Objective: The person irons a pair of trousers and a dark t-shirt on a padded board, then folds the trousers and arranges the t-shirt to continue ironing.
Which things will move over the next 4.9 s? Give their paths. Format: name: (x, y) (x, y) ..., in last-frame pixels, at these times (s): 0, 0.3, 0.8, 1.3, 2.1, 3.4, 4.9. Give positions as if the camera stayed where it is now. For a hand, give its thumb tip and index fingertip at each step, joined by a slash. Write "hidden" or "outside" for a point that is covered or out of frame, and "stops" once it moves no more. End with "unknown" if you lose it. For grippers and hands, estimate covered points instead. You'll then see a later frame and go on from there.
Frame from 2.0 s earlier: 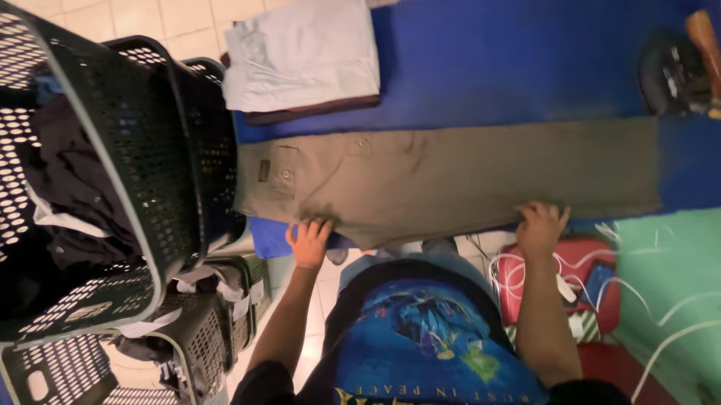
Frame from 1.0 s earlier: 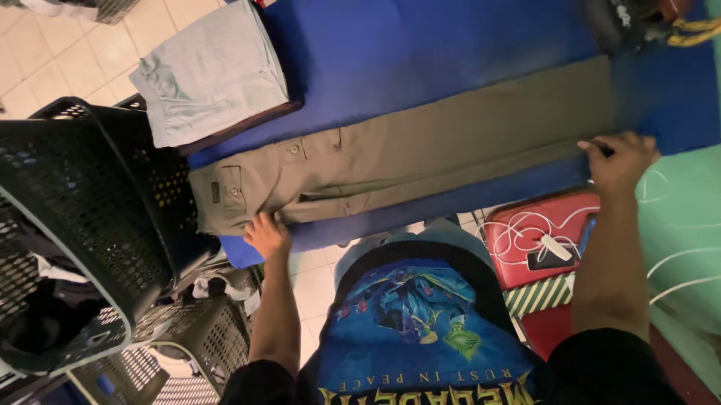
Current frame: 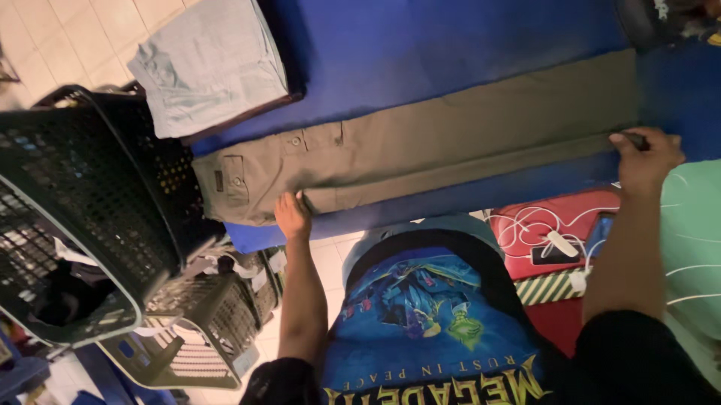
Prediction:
olive cargo trousers: (415, 144) (416, 142) (394, 150) (396, 149) (408, 149) stops
black iron with wooden handle: (665, 18) (665, 18) (665, 18) outside (623, 103) (399, 195) (590, 108)
left hand: (300, 192)/(296, 197) (302, 182)/(291, 194) (334, 199)/(317, 184) (363, 204)/(319, 176) (336, 186)/(320, 174) (335, 174)/(320, 154) (375, 170)/(363, 149)
right hand: (613, 145)/(627, 135) (602, 144)/(630, 134) (601, 121)/(638, 98) outside (641, 100)/(651, 85) (421, 207)/(408, 189) (609, 111)/(616, 93)

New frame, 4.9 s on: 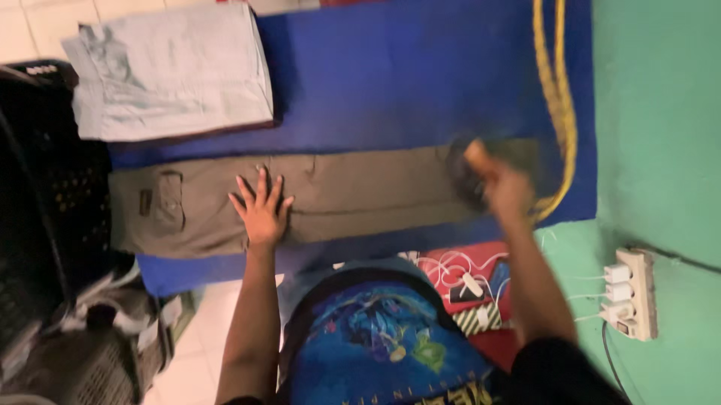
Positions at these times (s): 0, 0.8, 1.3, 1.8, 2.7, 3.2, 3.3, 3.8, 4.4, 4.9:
olive cargo trousers: (332, 196) (345, 194) (285, 197) (262, 192) (300, 206) (289, 200) (289, 191) (316, 180) (309, 178) (306, 186)
black iron with wooden handle: (475, 171) (541, 118) stops
left hand: (291, 204)/(281, 182) (344, 201)/(334, 179) (264, 196)/(298, 204) (288, 213)/(268, 190) (352, 189)/(329, 165) (242, 199)/(244, 194) (247, 198)/(251, 193) (298, 215)/(281, 199) (295, 208)/(283, 195) (320, 207)/(314, 182)
right hand: (488, 175)/(492, 162) (507, 188)/(526, 177) (337, 192)/(350, 179) (333, 185)/(348, 157) (396, 212)/(403, 188) (367, 209)/(370, 180) (382, 197)/(385, 166) (332, 215)/(344, 184) (315, 208)/(319, 191) (438, 185)/(445, 184)

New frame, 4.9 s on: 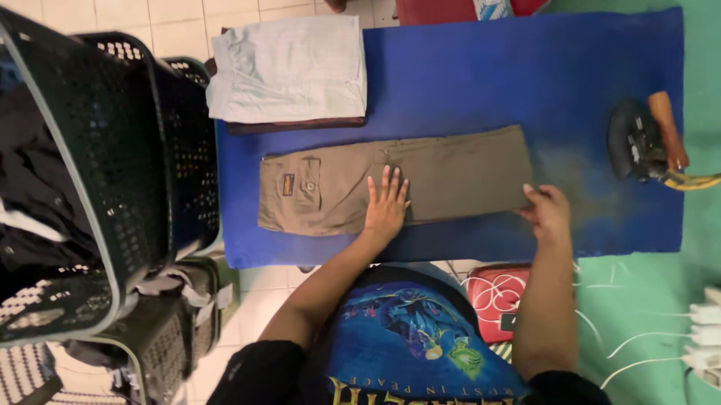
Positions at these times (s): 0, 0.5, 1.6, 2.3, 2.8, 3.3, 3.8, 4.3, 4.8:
olive cargo trousers: (397, 182) (328, 177) (342, 192) (357, 191) (423, 214) (425, 201) (419, 198) (413, 187) (413, 187)
black iron with wooden handle: (642, 137) (642, 137) (642, 137) (642, 137) (642, 137) (642, 137) (642, 137) (642, 137) (566, 160)
left hand: (410, 202)/(406, 178) (365, 198)/(369, 193) (303, 195)/(284, 172) (305, 200)/(299, 196) (364, 217)/(368, 208) (374, 179)/(360, 172) (406, 165)/(396, 159) (426, 197)/(409, 166) (427, 238)/(399, 193)
right hand: (529, 185)/(535, 186) (346, 197)/(352, 192) (378, 178)/(390, 149) (418, 176)/(419, 150) (506, 234)/(494, 228) (439, 185)/(444, 161) (434, 165)/(437, 157) (640, 129)/(682, 113) (577, 164)/(571, 142)

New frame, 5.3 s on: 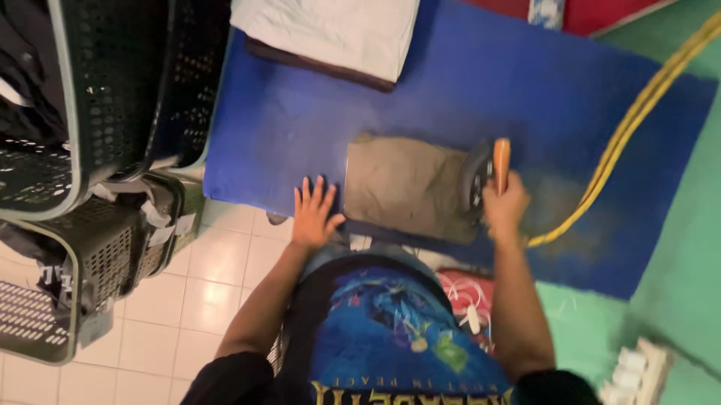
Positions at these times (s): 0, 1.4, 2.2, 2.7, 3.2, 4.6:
olive cargo trousers: (411, 189) (411, 189) (411, 189) (411, 189) (411, 189) (383, 133)
black iron with wooden handle: (484, 180) (419, 171) (376, 141) (468, 156) (487, 176) (526, 216)
left hand: (343, 213)/(333, 182) (251, 149)/(247, 128) (244, 165)/(240, 133) (265, 166)/(265, 133) (270, 162)/(272, 134) (305, 113)/(302, 121)
right hand: (491, 181)/(499, 172) (423, 175)/(431, 158) (383, 140)/(387, 126) (476, 170)/(487, 157) (499, 190)/(511, 176) (447, 140)/(462, 130)

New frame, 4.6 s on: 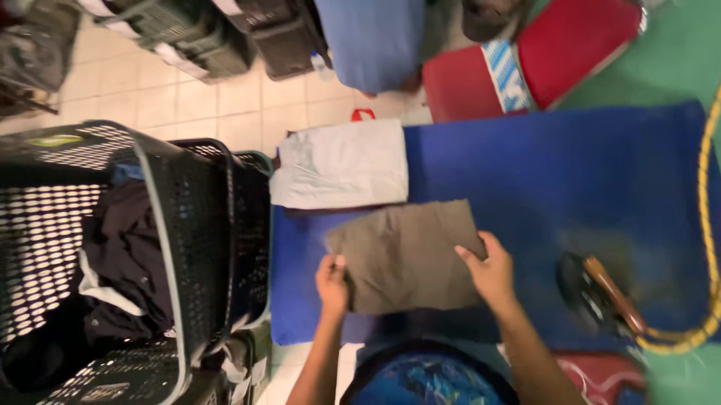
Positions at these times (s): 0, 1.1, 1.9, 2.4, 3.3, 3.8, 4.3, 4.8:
olive cargo trousers: (406, 256) (339, 152) (308, 174) stops
dark garment with white band: (124, 270) (124, 270) (124, 270) (124, 270) (218, 356) (233, 369) outside (368, 337)
left hand: (341, 259)/(341, 265) (315, 148)/(303, 126) (300, 224)/(301, 203) (148, 278)/(124, 264) outside (253, 391)/(230, 370) outside/(386, 386) (302, 299)/(286, 283)
right hand: (458, 247)/(470, 235) (384, 149)/(400, 140) (427, 230)/(427, 220) (432, 279)/(428, 258) (273, 335)/(268, 289) (302, 326)/(313, 288) (433, 376)/(453, 334) (520, 330)/(527, 291)

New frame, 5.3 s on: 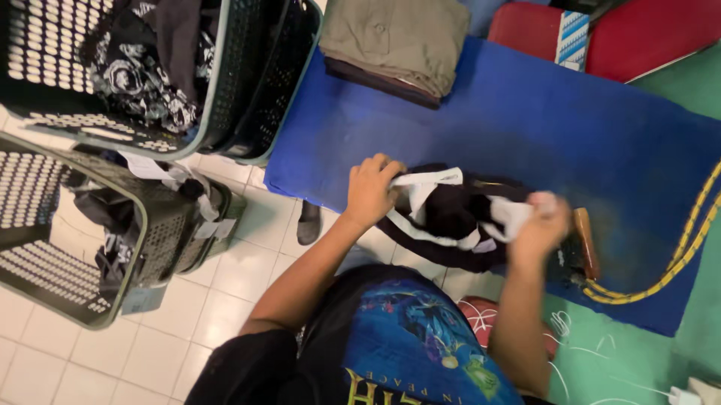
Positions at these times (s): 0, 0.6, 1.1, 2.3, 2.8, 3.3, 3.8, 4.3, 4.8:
dark garment with white band: (462, 219) (461, 207) (485, 208) (465, 198) (390, 232) (421, 207) (462, 221) (450, 185) (459, 179)
left hand: (398, 188)/(400, 171) (446, 193)/(455, 177) (473, 221)/(485, 203) (413, 201)/(428, 173) (461, 209)/(486, 184) (474, 293)/(488, 263) (449, 294)/(456, 224) (418, 231)/(421, 209) (413, 228)/(426, 218)
right hand: (544, 196)/(535, 203) (447, 206)/(478, 184) (442, 191)/(442, 182) (657, 186)/(674, 151) (452, 202)/(455, 190) (462, 206)/(466, 185) (486, 232)/(492, 204) (471, 203)/(481, 180) (541, 201)/(565, 182)

